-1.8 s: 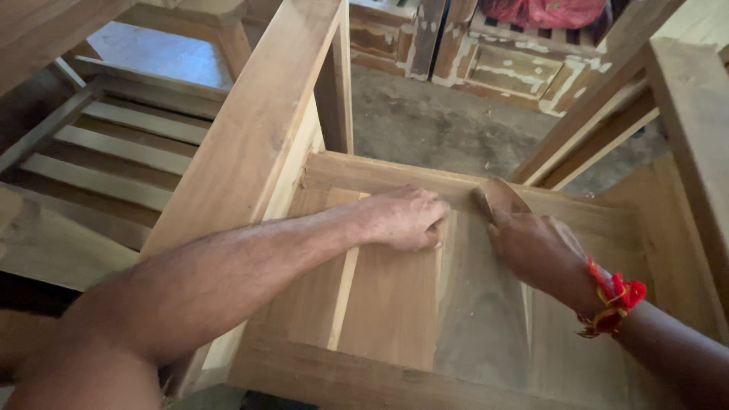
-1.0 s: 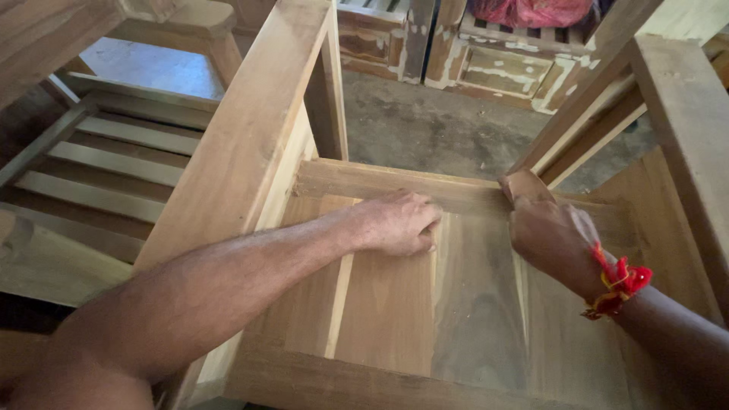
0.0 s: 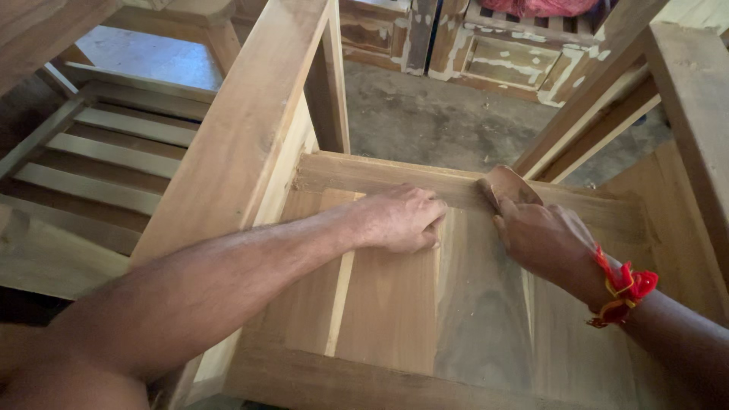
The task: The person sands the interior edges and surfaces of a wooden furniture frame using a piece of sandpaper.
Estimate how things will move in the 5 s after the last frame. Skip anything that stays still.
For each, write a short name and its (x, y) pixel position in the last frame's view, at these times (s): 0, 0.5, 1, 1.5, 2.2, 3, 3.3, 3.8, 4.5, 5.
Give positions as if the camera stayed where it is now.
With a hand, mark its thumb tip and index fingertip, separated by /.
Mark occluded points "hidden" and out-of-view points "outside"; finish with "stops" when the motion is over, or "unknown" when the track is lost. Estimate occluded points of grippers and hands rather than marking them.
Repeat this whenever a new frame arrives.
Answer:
folded brown sandpaper: (508, 188) (507, 188) (488, 197) (512, 194) (503, 189) (509, 186) (508, 185) (514, 181) (503, 184) (500, 181)
left hand: (433, 240)/(425, 228) (433, 238)/(432, 221) (434, 245)/(434, 226) (437, 245)/(431, 230) (431, 241)/(426, 229) (434, 239)/(429, 228) (434, 243)/(429, 228) (440, 247)/(439, 217) (435, 245)/(430, 224) (436, 242)/(435, 219)
right hand: (502, 218)/(502, 197) (500, 219)/(512, 216) (499, 222)/(474, 192) (508, 225)/(517, 229) (498, 222)/(504, 210) (503, 220)/(502, 194) (502, 220)/(499, 188) (506, 215)/(513, 204) (505, 218)/(507, 213) (513, 213)/(498, 187)

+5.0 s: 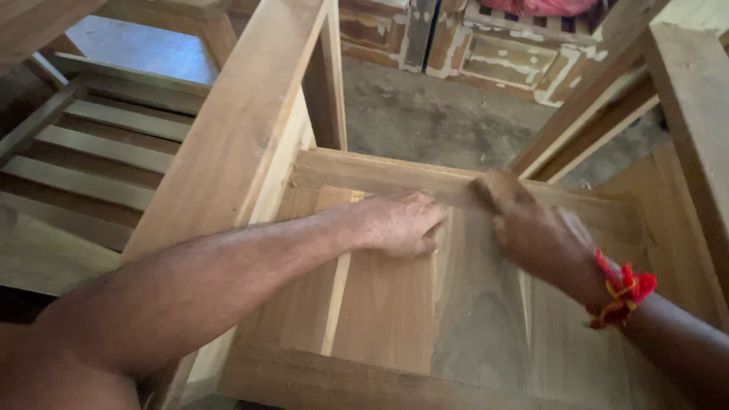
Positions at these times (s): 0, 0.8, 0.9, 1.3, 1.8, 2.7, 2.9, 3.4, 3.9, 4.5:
right hand: (512, 222)/(497, 196) (507, 230)/(506, 213) (505, 230)/(507, 219) (505, 231)/(508, 218) (506, 229)/(491, 191) (504, 233)/(502, 212) (505, 232)/(505, 215) (507, 227)/(490, 190) (501, 224)/(481, 198) (506, 230)/(508, 216)

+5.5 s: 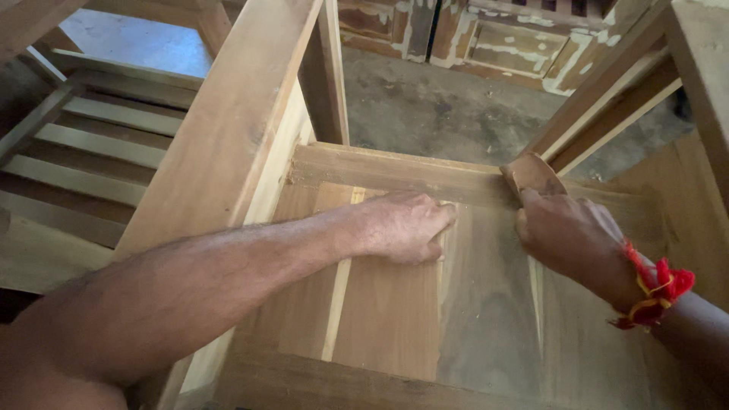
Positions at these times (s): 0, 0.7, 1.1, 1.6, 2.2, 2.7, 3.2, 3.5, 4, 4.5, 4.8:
folded brown sandpaper: (532, 177) (500, 189) (487, 193) (488, 191) (485, 191) (485, 189) (484, 192) (485, 190) (506, 184) (493, 193) (495, 191)
left hand: (434, 250)/(437, 227) (444, 257)/(441, 231) (452, 255)/(457, 219) (454, 260)/(455, 230) (446, 264)/(445, 235) (441, 271)/(442, 237) (434, 256)/(429, 241) (434, 259)/(433, 241) (430, 255)/(448, 234) stops
right hand: (532, 216)/(533, 217) (505, 231)/(486, 191) (492, 237)/(473, 206) (500, 237)/(483, 208) (496, 234)/(475, 199) (490, 237)/(475, 197) (486, 238)/(475, 201) (497, 239)/(473, 196) (507, 225)/(500, 195) (497, 237)/(482, 195) (497, 235)/(482, 193)

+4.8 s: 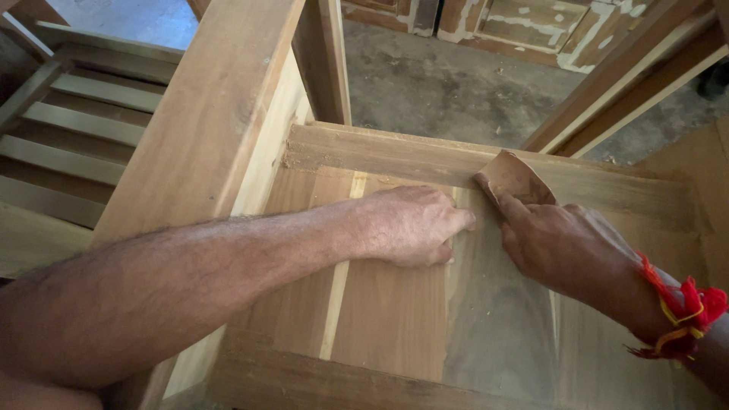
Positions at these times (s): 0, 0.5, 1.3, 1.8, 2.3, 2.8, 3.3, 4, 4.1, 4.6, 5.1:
folded brown sandpaper: (513, 180) (514, 180) (514, 171) (524, 174) (558, 163) (513, 186) (525, 166) (512, 186) (522, 173) (543, 164) (504, 190)
left hand: (443, 252)/(462, 226) (444, 256)/(460, 227) (443, 261)/(444, 247) (454, 249)/(447, 230) (449, 247)/(438, 232) (447, 246)/(439, 235) (448, 242)/(448, 232) (451, 245)/(449, 235) (452, 245)/(452, 234) (452, 243)/(454, 231) (466, 243)/(475, 214)
right hand: (513, 229)/(498, 181) (513, 230)/(499, 179) (512, 222)/(498, 173) (543, 214)/(541, 214) (545, 217)/(550, 212) (531, 199)/(530, 196) (545, 210)/(550, 219) (534, 221)/(519, 200) (549, 215)/(540, 215) (544, 212)/(545, 211) (510, 244)/(488, 217)

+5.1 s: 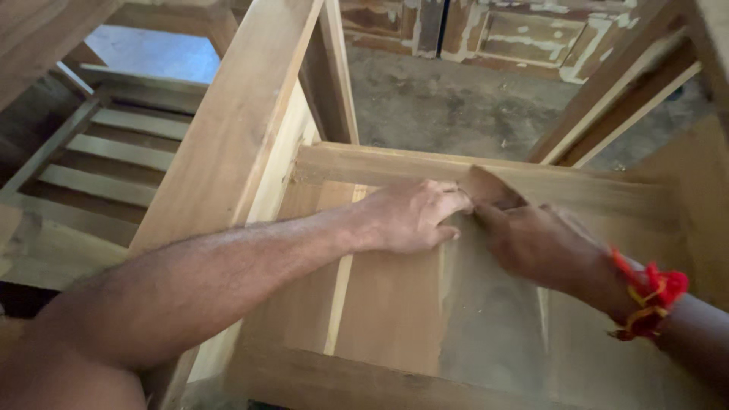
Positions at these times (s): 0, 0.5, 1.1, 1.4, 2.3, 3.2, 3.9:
folded brown sandpaper: (491, 189) (443, 286) (480, 331) (479, 308) (519, 215) (451, 197) (396, 187)
left hand: (455, 237)/(464, 211) (433, 339)/(443, 296) (460, 348)/(458, 332) (457, 320)/(472, 299) (509, 228)/(532, 212) (447, 205)/(464, 197) (391, 204)/(411, 181)
right hand: (498, 238)/(479, 215) (446, 321)/(452, 313) (651, 231)/(649, 245) outside/(717, 247) outside outside outside

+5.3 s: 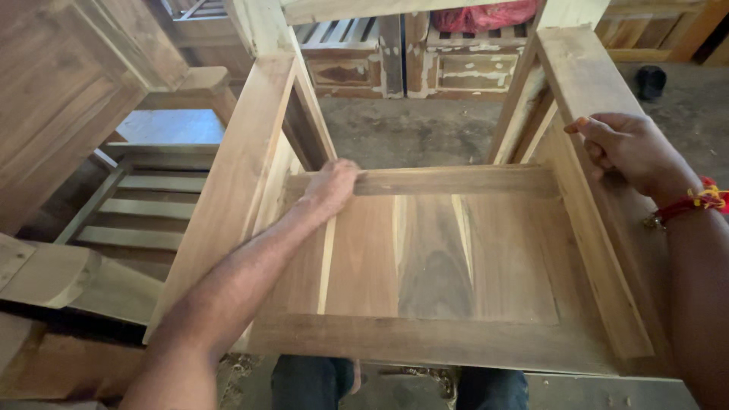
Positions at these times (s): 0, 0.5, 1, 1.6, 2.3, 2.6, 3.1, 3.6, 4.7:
folded brown sandpaper: (354, 172) (364, 172) (375, 178) (344, 167) (387, 186) (395, 193) (405, 202) (409, 207) (409, 197)
left hand: (350, 179)/(359, 174) (352, 182)/(376, 174) (365, 184)/(373, 182) (342, 167)/(336, 175) (375, 190)/(383, 190) (379, 201)/(401, 199) (393, 204)/(399, 204) (398, 212)/(394, 211) (402, 220)/(403, 210)
right hand: (587, 123)/(573, 131) (585, 129)/(572, 136) (575, 129)/(565, 137) (574, 131)/(567, 136) (518, 168)/(520, 162) (464, 197)/(462, 168) (443, 235)/(438, 203) (438, 236)/(436, 206) (414, 227)/(407, 198)

